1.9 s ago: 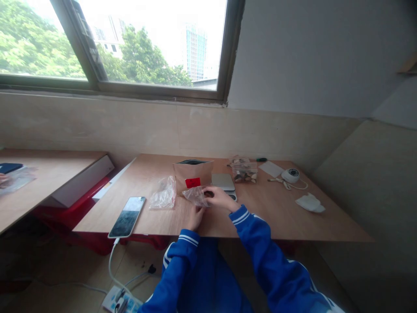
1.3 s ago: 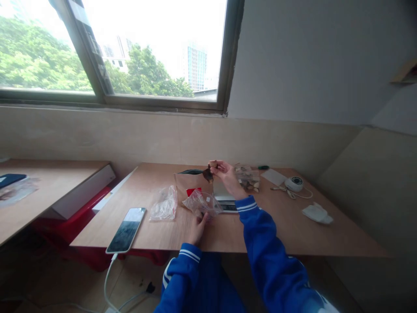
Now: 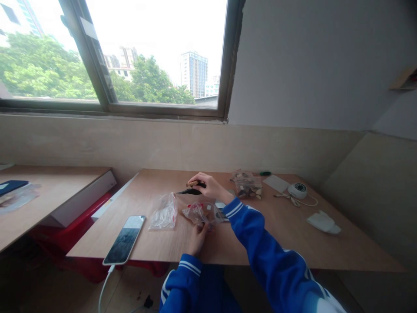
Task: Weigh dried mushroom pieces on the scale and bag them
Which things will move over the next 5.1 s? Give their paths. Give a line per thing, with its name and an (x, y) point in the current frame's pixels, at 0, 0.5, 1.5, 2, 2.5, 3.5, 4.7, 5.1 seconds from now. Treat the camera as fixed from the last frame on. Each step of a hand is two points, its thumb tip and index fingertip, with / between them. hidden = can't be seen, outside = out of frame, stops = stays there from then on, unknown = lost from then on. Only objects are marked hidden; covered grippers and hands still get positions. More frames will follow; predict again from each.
brown paper pouch with red label: (194, 203) (195, 202) (196, 203) (194, 195) (194, 195) (193, 191) (196, 192) (198, 196)
right hand: (193, 187)/(189, 184) (195, 186)/(191, 181) (201, 192)/(197, 188) (202, 180)/(200, 177) (197, 182)/(198, 184) (194, 183)/(194, 169) (208, 173)/(203, 174) (209, 176)/(205, 178)

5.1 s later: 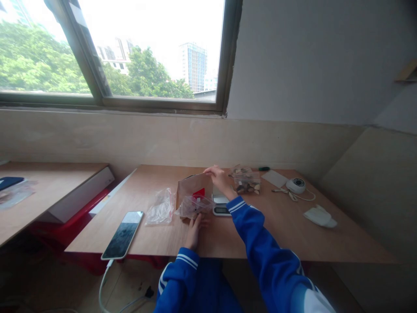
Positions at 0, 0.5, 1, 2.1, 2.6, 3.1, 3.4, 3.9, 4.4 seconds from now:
small bunch of dried mushroom pieces: hidden hidden hidden hidden hidden hidden hidden (208, 209) (211, 193)
right hand: (207, 172)/(203, 174) (201, 200)/(195, 201) (196, 214)/(193, 206) (200, 168)/(200, 167) (197, 176)/(196, 163) (207, 206)/(200, 209) (203, 214)/(196, 208) (200, 216)/(199, 213) (206, 195)/(205, 192)

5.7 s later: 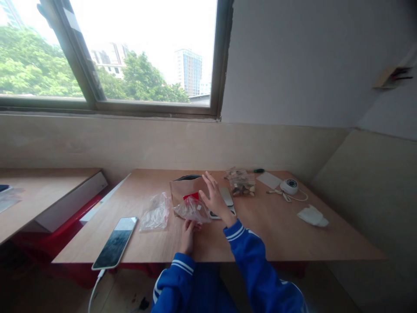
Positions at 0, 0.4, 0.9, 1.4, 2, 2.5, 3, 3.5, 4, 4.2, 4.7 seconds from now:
clear zip bag: (193, 211) (200, 210) (209, 215) (213, 223) (210, 220) (198, 222) (154, 208) stops
clear zip bag: (243, 186) (243, 186) (243, 186) (243, 186) (244, 184) (245, 189) (250, 209) (254, 209) (237, 219) (221, 217) (197, 219)
left hand: (196, 219)/(196, 220) (198, 221)/(199, 219) (197, 220)/(200, 220) (201, 220)/(201, 224) (199, 219)/(199, 222) (185, 223)/(188, 225) (141, 213)/(145, 211) (166, 211)/(164, 202) (176, 218)/(179, 215) (199, 225)/(202, 219) (207, 227)/(204, 227)
right hand: (201, 192)/(201, 177) (202, 200)/(201, 202) (211, 199)/(209, 201) (215, 206)/(213, 211) (235, 197)/(235, 191) (243, 202)/(239, 203) (252, 221)/(250, 223) (257, 220)/(256, 221) (258, 218)/(258, 218) (239, 211)/(238, 212) (211, 220)/(211, 221)

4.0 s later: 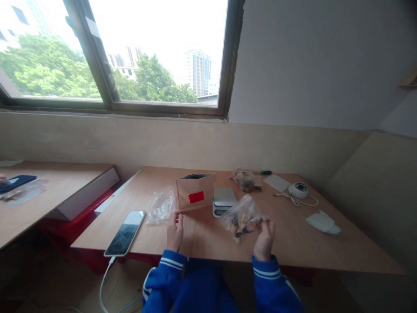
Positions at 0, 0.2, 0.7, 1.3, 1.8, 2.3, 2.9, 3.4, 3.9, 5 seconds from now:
clear zip bag: (241, 218) (224, 215) (201, 216) (199, 223) (201, 222) (220, 219) (210, 212) (207, 215) stops
left hand: (181, 214)/(184, 211) (203, 222)/(206, 216) (211, 224)/(207, 224) (205, 221)/(204, 226) (204, 221)/(205, 226) (208, 231)/(209, 242) (214, 224)/(211, 217) (216, 226)/(211, 215) (213, 224)/(204, 210) (211, 222)/(210, 214)
right hand: (262, 219)/(262, 219) (243, 211)/(242, 212) (215, 218)/(214, 219) (205, 222)/(204, 227) (203, 224)/(206, 229) (232, 207)/(233, 212) (222, 206)/(224, 202) (217, 217)/(210, 218) (210, 222)/(207, 213) (207, 217)/(207, 208)

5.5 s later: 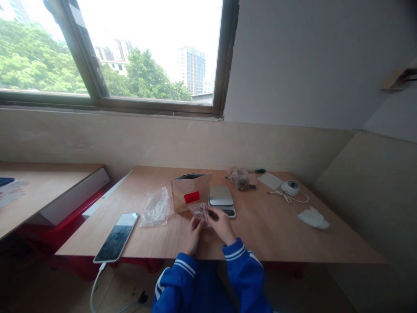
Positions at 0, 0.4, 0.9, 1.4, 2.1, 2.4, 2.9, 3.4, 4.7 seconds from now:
long dark dried mushroom pieces: (213, 215) (222, 210) (195, 174) (196, 175) (198, 174) (193, 174) hidden hidden hidden
right hand: (207, 214)/(204, 209) (217, 207)/(214, 204) (194, 175)/(191, 175) (199, 174)/(196, 176) (194, 177)/(192, 168) (187, 178)/(187, 172) (214, 194)/(207, 193) (210, 217)/(207, 208) (218, 205)/(212, 205)

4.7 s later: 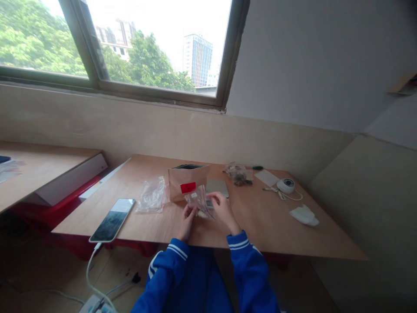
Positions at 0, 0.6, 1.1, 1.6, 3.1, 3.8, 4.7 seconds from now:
clear zip bag: (201, 203) (202, 213) (206, 219) (202, 214) (184, 222) (184, 223) (188, 219)
bunch of pale dried mushroom pieces: hidden (198, 220) (201, 219) (201, 212) hidden (190, 168) hidden
left hand: (196, 209)/(197, 208) (195, 208)/(197, 210) (197, 212)/(199, 208) (192, 210)/(192, 211) (169, 220)/(168, 223) (170, 222)/(170, 222) (173, 220)/(172, 219)
right hand: (213, 197)/(207, 197) (196, 227)/(197, 216) (207, 216)/(203, 209) (196, 213)/(197, 203) (188, 166)/(183, 158) (190, 170)/(187, 167) (200, 169)/(194, 163)

